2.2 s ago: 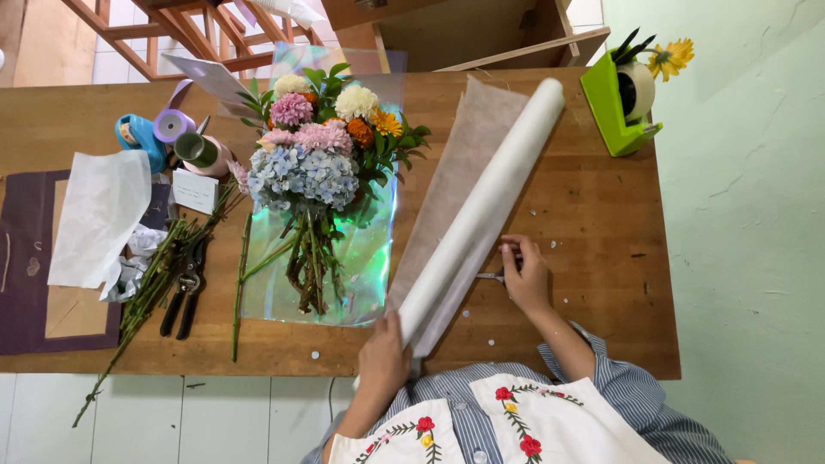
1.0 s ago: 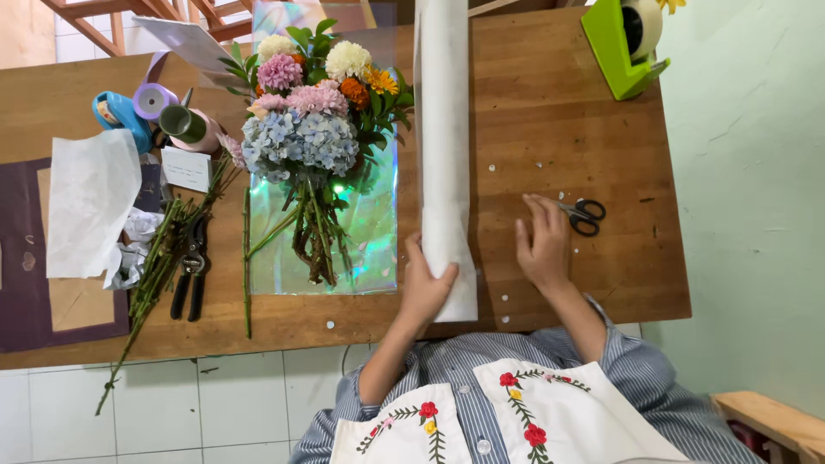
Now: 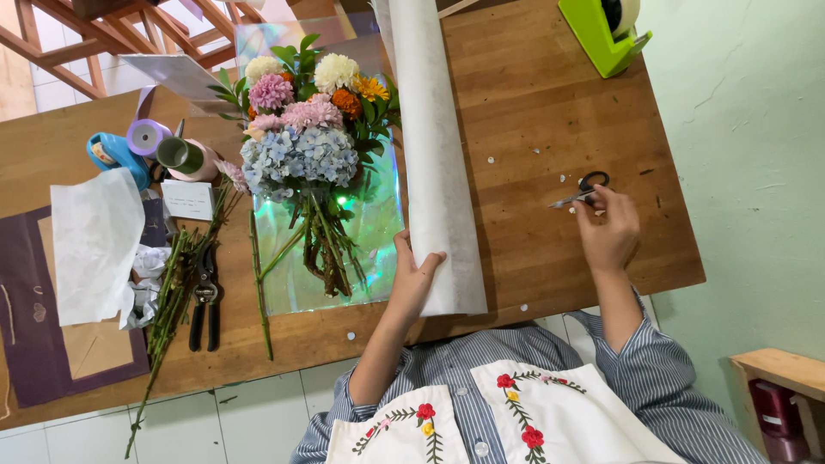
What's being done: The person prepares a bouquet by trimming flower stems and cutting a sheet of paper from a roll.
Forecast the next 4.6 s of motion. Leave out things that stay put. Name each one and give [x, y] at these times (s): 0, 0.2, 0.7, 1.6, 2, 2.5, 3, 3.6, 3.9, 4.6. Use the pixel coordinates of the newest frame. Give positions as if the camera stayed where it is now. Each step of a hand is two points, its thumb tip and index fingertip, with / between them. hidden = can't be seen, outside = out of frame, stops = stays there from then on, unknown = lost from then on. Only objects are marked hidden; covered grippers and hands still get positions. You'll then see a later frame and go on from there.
roll of white wrapping paper: [429, 135] [429, 134] [436, 134] [490, 142] [487, 150] [486, 169] [533, 212] [589, 203] [596, 177] [509, 141]
small black-handled scissors: [583, 195] [585, 194] [505, 235] [601, 181] [633, 167] [631, 187] stops
left hand: [443, 256]/[420, 233] [442, 251]/[419, 230] [446, 244]/[425, 226] [524, 281]/[492, 250] [512, 278]/[483, 247] [448, 320]/[431, 283] [429, 351]/[427, 309] [475, 223]/[469, 225] [531, 215]/[520, 201] [543, 186]/[517, 165]
right hand: [573, 204]/[593, 188] [584, 214]/[598, 199] [495, 259]/[488, 244] [559, 185]/[564, 187] [594, 164]/[600, 164] [572, 173]/[573, 147] [575, 153]/[575, 161] [688, 196]/[664, 205] [695, 215]/[675, 220] [486, 252]/[508, 235]

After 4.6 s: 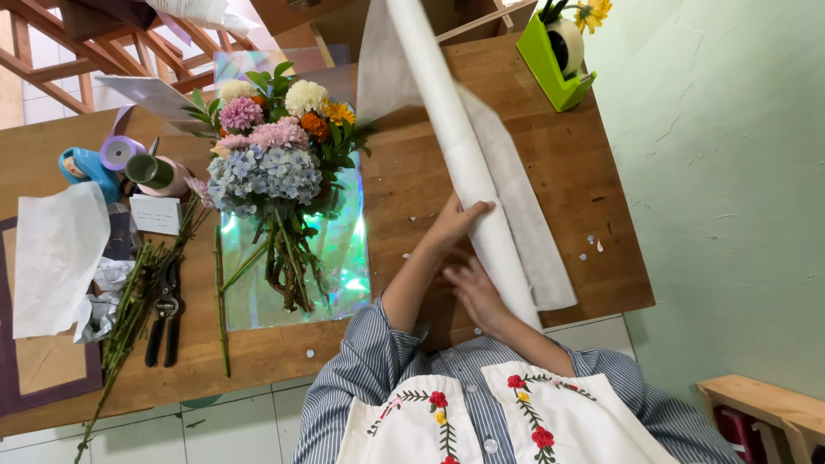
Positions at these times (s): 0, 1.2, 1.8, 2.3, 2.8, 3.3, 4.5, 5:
roll of white wrapping paper: [464, 161] [395, 157] [375, 158] [375, 157] [377, 158] [382, 172] [377, 176] [379, 183]
small black-handled scissors: [523, 197] [523, 197] [523, 197] [523, 197] [523, 197] [523, 197] [573, 232] [481, 307]
left hand: [494, 204]/[474, 185] [410, 251]/[384, 221] [401, 248]/[374, 233] [397, 253]/[369, 236] [394, 256]/[362, 233] [419, 266]/[384, 246] [429, 288]/[391, 256] [464, 343]/[474, 346]
right hand: [436, 266]/[463, 251] [515, 231]/[521, 233] [554, 218]/[559, 221] [518, 227]/[527, 213] [540, 203]/[545, 211] [545, 210]/[554, 213] [580, 243]/[596, 237] [496, 309]/[496, 293]

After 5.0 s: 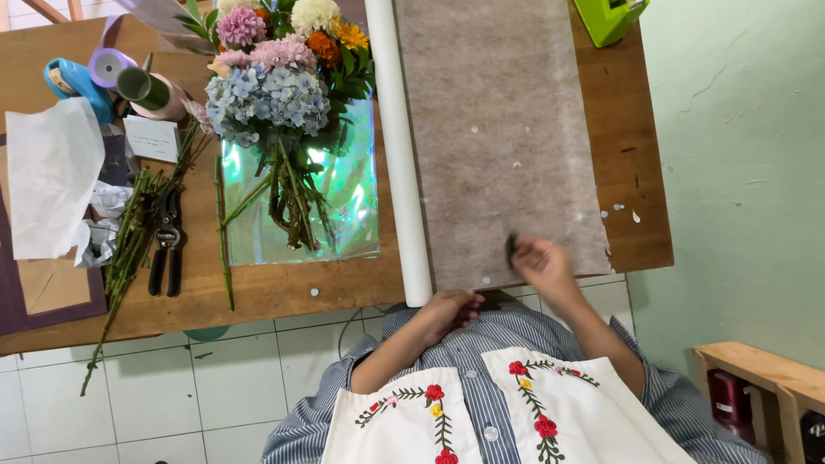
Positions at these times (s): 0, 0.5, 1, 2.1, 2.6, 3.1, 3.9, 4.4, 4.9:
small black-handled scissors: [512, 245] [505, 304] [494, 316] [484, 320] [479, 320] [476, 315] [466, 312] [461, 310] [457, 309]
left hand: [472, 294]/[482, 299] [460, 283]/[463, 280] [450, 286]/[450, 288] [449, 283]/[446, 287] [449, 280]/[447, 280] [446, 280]/[444, 281] [445, 290]/[447, 289] stops
right hand: [510, 261]/[512, 245] [501, 302]/[507, 333] [485, 316]/[496, 342] [473, 315]/[484, 346] [471, 314]/[480, 345] [464, 308]/[470, 337] [456, 306]/[456, 337] [452, 312]/[454, 334] [450, 309]/[449, 331]

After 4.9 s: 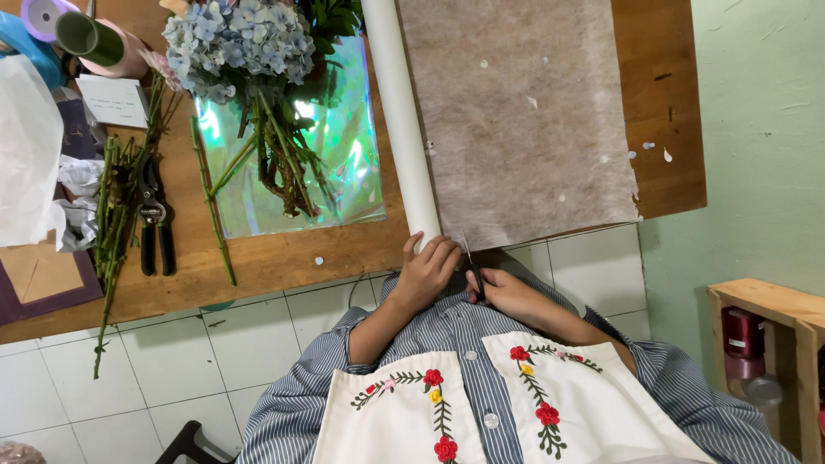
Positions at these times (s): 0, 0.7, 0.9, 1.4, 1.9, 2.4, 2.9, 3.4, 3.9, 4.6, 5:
small black-handled scissors: [473, 271] [469, 262] [467, 259] [467, 256] [467, 249] [468, 247] [470, 246] [473, 244] [469, 243] [468, 238] [463, 226]
left hand: [457, 253]/[458, 252] [454, 254]/[457, 252] [453, 253]/[457, 253] [454, 253]/[457, 253] [453, 254]/[456, 253] [457, 254]/[458, 252] [449, 256]/[464, 236] [461, 270]/[466, 243] [452, 261]/[462, 247] stops
right hand: [465, 271]/[465, 294] [461, 265]/[461, 285] [461, 262]/[461, 284] [461, 261]/[459, 282] [461, 251]/[460, 273] [459, 248]/[463, 270] [462, 247]/[465, 268] [466, 245]/[468, 265] [461, 246]/[463, 266] [458, 238]/[460, 260] [453, 227]/[455, 250]

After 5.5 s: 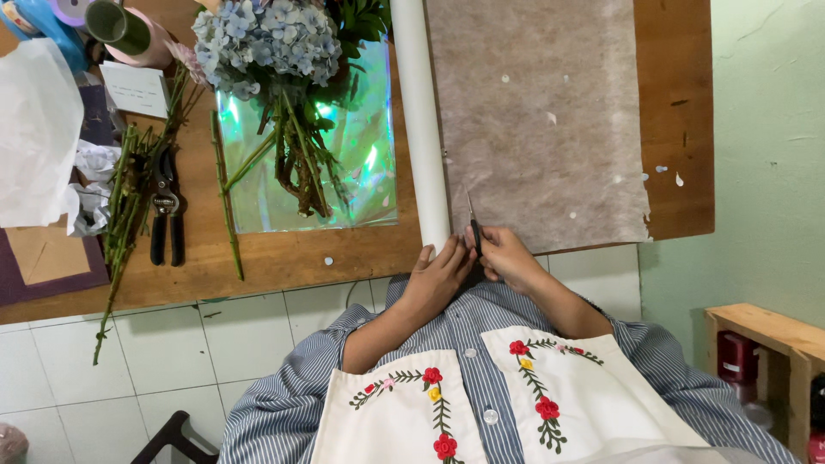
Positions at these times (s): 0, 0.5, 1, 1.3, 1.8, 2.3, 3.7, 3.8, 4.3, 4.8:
small black-handled scissors: [473, 224] [470, 205] [468, 192] [467, 186] [461, 168] [459, 162] [460, 128] [459, 124] [457, 102] [455, 85]
left hand: [461, 268]/[473, 256] [461, 266]/[478, 252] [459, 267]/[477, 253] [457, 266]/[476, 252] [460, 269]/[477, 254] [473, 250]/[478, 229] [472, 256]/[481, 235] stops
right hand: [464, 231]/[463, 247] [457, 207]/[459, 226] [458, 194]/[461, 213] [456, 184]/[458, 206] [450, 166]/[455, 189] [446, 165]/[451, 184] [450, 133]/[452, 149] [450, 127]/[452, 143] [445, 108]/[449, 125] [443, 84]/[448, 106]

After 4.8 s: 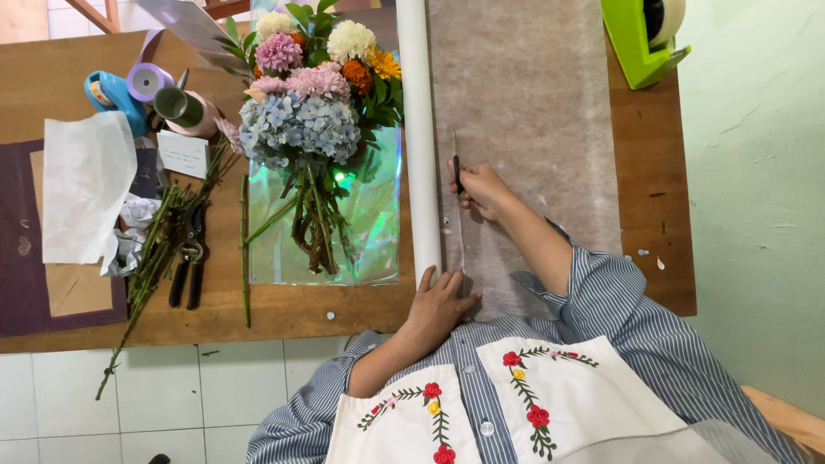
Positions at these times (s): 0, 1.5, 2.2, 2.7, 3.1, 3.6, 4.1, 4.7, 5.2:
small black-handled scissors: [456, 165] [455, 143] [454, 121] [454, 103] [454, 91] [454, 72] [452, 58] [449, 31] [448, 19]
left hand: [466, 319]/[476, 299] [474, 253]/[469, 210] [474, 252]/[469, 208] [476, 253]/[470, 210] [476, 253]/[470, 210] [478, 252]/[471, 209] [475, 253]/[470, 210] [473, 258]/[468, 208] [468, 210]/[466, 209]
right hand: [446, 163]/[449, 182] [446, 140]/[449, 162] [447, 117]/[448, 140] [445, 99]/[446, 122] [446, 85]/[448, 109] [447, 69]/[448, 92] [444, 52]/[447, 77] [440, 26]/[442, 51] [438, 11]/[440, 33]

